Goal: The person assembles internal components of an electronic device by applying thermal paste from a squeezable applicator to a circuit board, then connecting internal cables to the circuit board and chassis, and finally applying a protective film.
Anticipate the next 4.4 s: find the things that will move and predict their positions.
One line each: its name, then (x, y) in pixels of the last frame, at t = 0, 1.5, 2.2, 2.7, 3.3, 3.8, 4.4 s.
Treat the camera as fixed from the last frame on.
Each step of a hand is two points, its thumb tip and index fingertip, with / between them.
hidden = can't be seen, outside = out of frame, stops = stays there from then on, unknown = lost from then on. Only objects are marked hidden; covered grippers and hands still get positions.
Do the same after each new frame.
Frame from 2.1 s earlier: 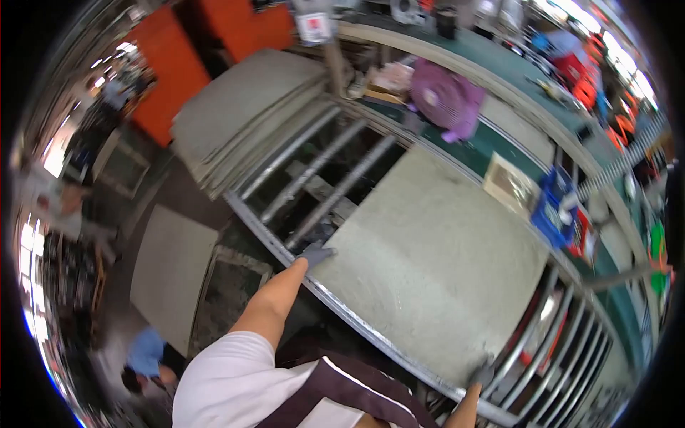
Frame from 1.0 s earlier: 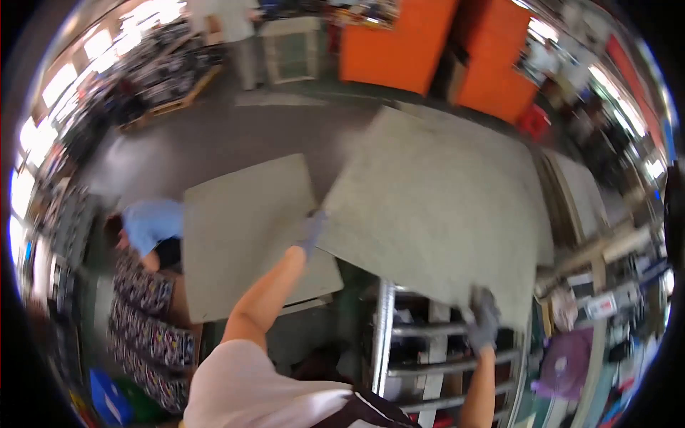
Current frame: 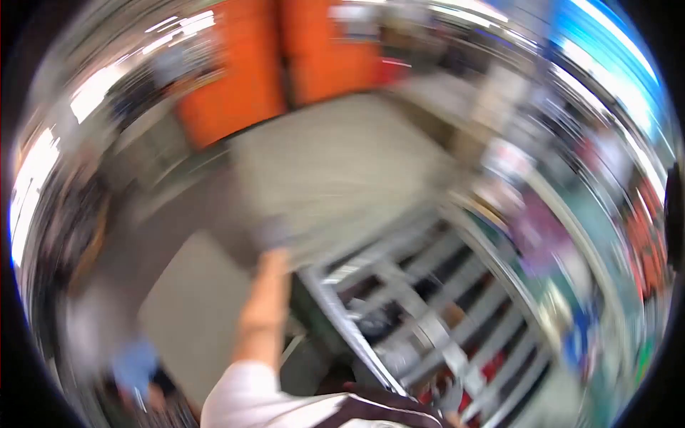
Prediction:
grey square pallet board: hidden outside (518, 405) (507, 406) stops
long white barcode label strip: hidden (626, 343) (626, 343) (626, 343) (626, 343) (637, 330) hidden
left hand: (284, 236)/(292, 237) outside/(534, 427) outside (462, 402)/(459, 392) (554, 400)/(555, 388) (606, 350)/(610, 339) (593, 424)/(593, 419)
right hand: (432, 390)/(447, 374) outside (566, 407)/(555, 404) outside outside outside unknown

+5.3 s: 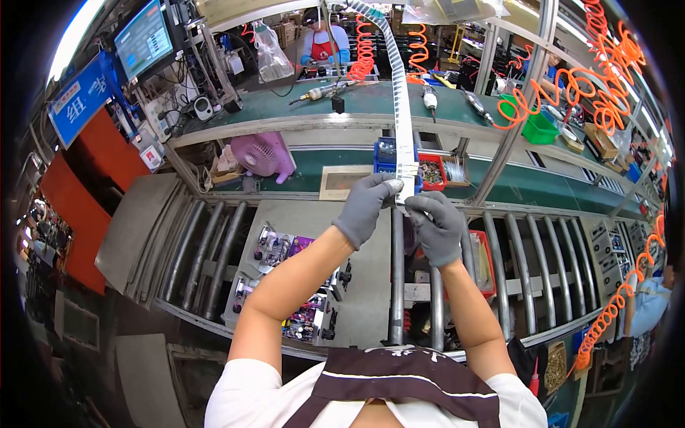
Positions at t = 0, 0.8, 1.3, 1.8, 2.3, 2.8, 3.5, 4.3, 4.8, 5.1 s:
metal chassis with purple circuit board: (294, 312) (294, 312) (294, 312) (294, 312) (294, 312) (294, 312) (294, 312) (294, 312) (278, 308) (281, 314)
long white barcode label strip: (402, 118) (397, 118) (394, 126) (377, 124) (387, 128) stops
small white barcode label: hidden hidden hidden hidden (355, 254) (338, 261) (337, 260) hidden hidden hidden
left hand: (398, 183)/(402, 183) (397, 188)/(402, 187) (397, 192)/(402, 187) (372, 189)/(375, 184) (318, 230)/(318, 224) (335, 274)/(333, 266) (334, 273)/(332, 266) (321, 313)/(310, 301) (325, 334)/(317, 320) (329, 342)/(323, 325)
right hand: (413, 209)/(413, 200) (411, 201)/(415, 177) (428, 212)/(437, 186) (396, 235)/(395, 211) (361, 255)/(363, 221) (344, 263)/(342, 228) (340, 263)/(338, 227) (361, 260)/(366, 244) (352, 283)/(346, 279) (350, 300)/(345, 296)

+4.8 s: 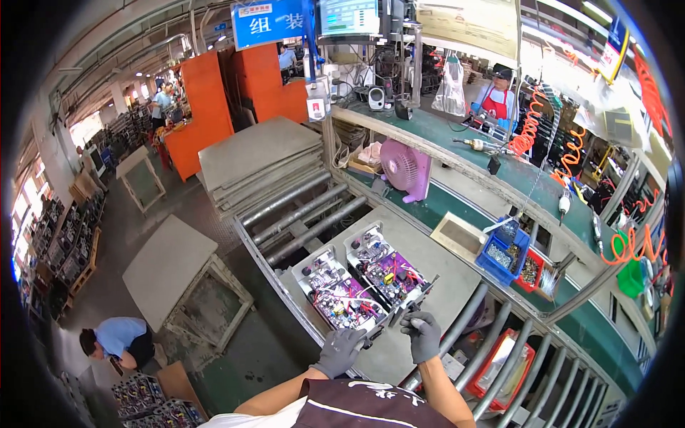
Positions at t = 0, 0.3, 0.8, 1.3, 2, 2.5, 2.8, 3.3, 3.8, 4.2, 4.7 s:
grey square pallet board: (385, 289) (385, 289) (385, 289) (385, 289) (385, 289) (385, 289) (385, 289) (385, 289) (430, 340) (445, 353) (445, 353)
metal chassis with purple circuit board: (340, 297) (339, 304) (345, 300) (349, 304) (355, 308) (365, 316) (368, 325) (443, 384) stops
black-handled cutting pliers: hidden hidden hidden hidden hidden hidden hidden hidden hidden outside (453, 401)
left hand: (360, 346)/(363, 330) (357, 354)/(365, 337) (353, 346)/(361, 330) (362, 338)/(363, 331) (360, 337)/(361, 332) (360, 334)/(361, 330) (369, 349)/(370, 341) (369, 300)/(377, 283) (385, 327)/(394, 310) (436, 378)/(458, 362) (476, 382)/(478, 382)
right hand: (415, 321)/(413, 314) (404, 332)/(402, 327) (391, 332)/(387, 328) (375, 328)/(381, 320) (371, 325)/(376, 320) (394, 357)/(393, 357) (412, 394)/(411, 392) outside outside outside (437, 412)/(468, 408)

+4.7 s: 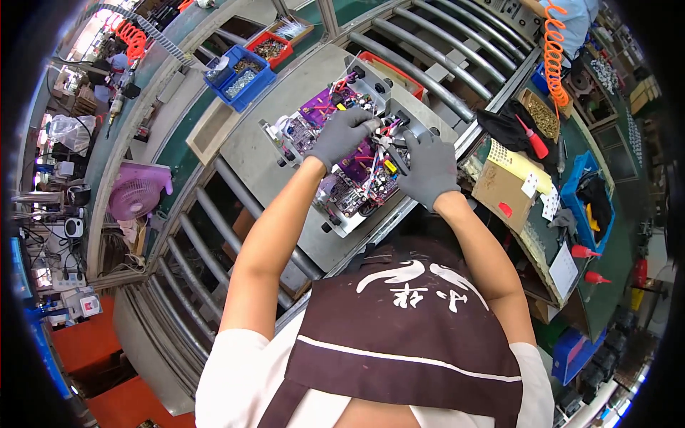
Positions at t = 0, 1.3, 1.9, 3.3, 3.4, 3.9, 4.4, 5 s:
black-handled cutting pliers: (396, 153) (393, 139) (336, 98) (343, 62) (343, 63) (341, 66) (483, 152) (525, 220)
white cable tie offcuts: hidden (324, 152) (310, 119) (342, 50) (340, 50) (296, 60) (253, 290) hidden
left hand: (375, 125)/(376, 122) (337, 140)/(345, 146) (318, 110)/(311, 117) (341, 58)/(339, 71) (340, 58)/(339, 71) (303, 63)/(312, 74) (255, 286)/(260, 283) (354, 237)/(309, 214)
right hand: (407, 173)/(410, 135) (413, 176)/(411, 145) (373, 131)/(353, 101) (370, 97)/(368, 71) (369, 99)/(368, 74) (371, 96)/(366, 78) (500, 167)/(497, 147) (520, 232)/(528, 219)

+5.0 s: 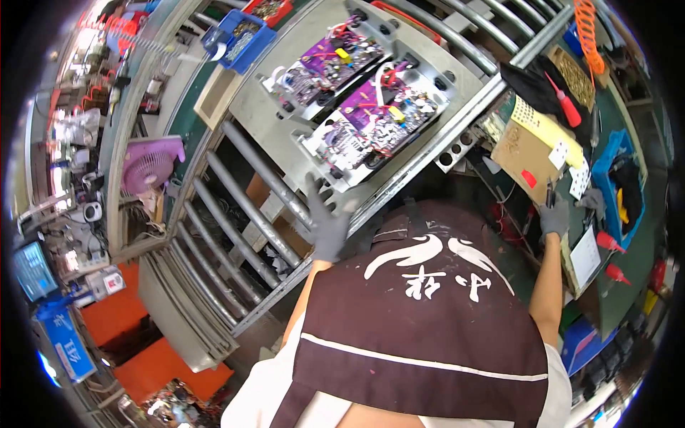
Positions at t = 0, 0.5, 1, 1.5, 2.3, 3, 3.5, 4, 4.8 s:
metal chassis with purple circuit board: (375, 120) (369, 116) (354, 126) (362, 130) (357, 140) stops
black-handled cutting pliers: (550, 195) (571, 203) (573, 207) stops
white sheet of red triangle stickers: (559, 154) (559, 154) (559, 154) (554, 154) (432, 168) (360, 147) (332, 139) (321, 127) (334, 105)
left hand: (356, 199)/(308, 175) (318, 171)/(301, 156) (316, 184)/(303, 172) (333, 195)/(315, 189) (421, 161)/(437, 163) (346, 140)/(365, 145) (313, 130)/(330, 128) (312, 111)/(338, 115) (317, 106)/(334, 103)
right hand: (545, 205)/(555, 192) (557, 214)/(568, 196) (559, 197)/(571, 186) (554, 156)/(565, 148) (450, 167)/(445, 150) (382, 138)/(379, 129) (371, 108)/(365, 100) (329, 118)/(319, 107) (342, 56)/(338, 52)

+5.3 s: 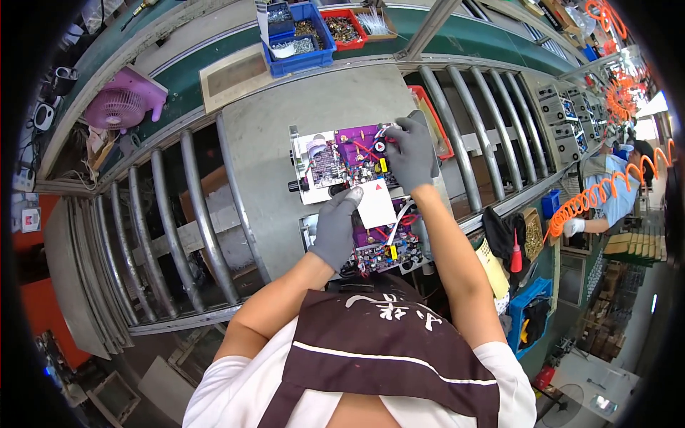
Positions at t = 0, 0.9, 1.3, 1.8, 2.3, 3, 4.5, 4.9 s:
metal chassis with purple circuit board: (359, 160) (359, 160) (359, 160) (359, 160) (359, 160) (359, 160) (366, 159) (364, 131)
white sheet of red triangle stickers: (374, 203) (403, 251) (354, 259) (358, 284) (368, 284) hidden (340, 196) (336, 95)
left hand: (356, 189)/(366, 187) (405, 230)/(406, 230) (349, 243)/(347, 241) (349, 277)/(347, 276) (360, 276)/(356, 274) (412, 272)/(408, 274) (321, 184)/(320, 182) (317, 90)/(313, 93)
right hand: (389, 143)/(389, 132) (424, 255)/(421, 247) (422, 281)/(420, 274) (376, 257)/(381, 257) (394, 256)/(399, 257) (420, 287)/(431, 285) (423, 189)/(424, 185) (387, 154)/(393, 152)

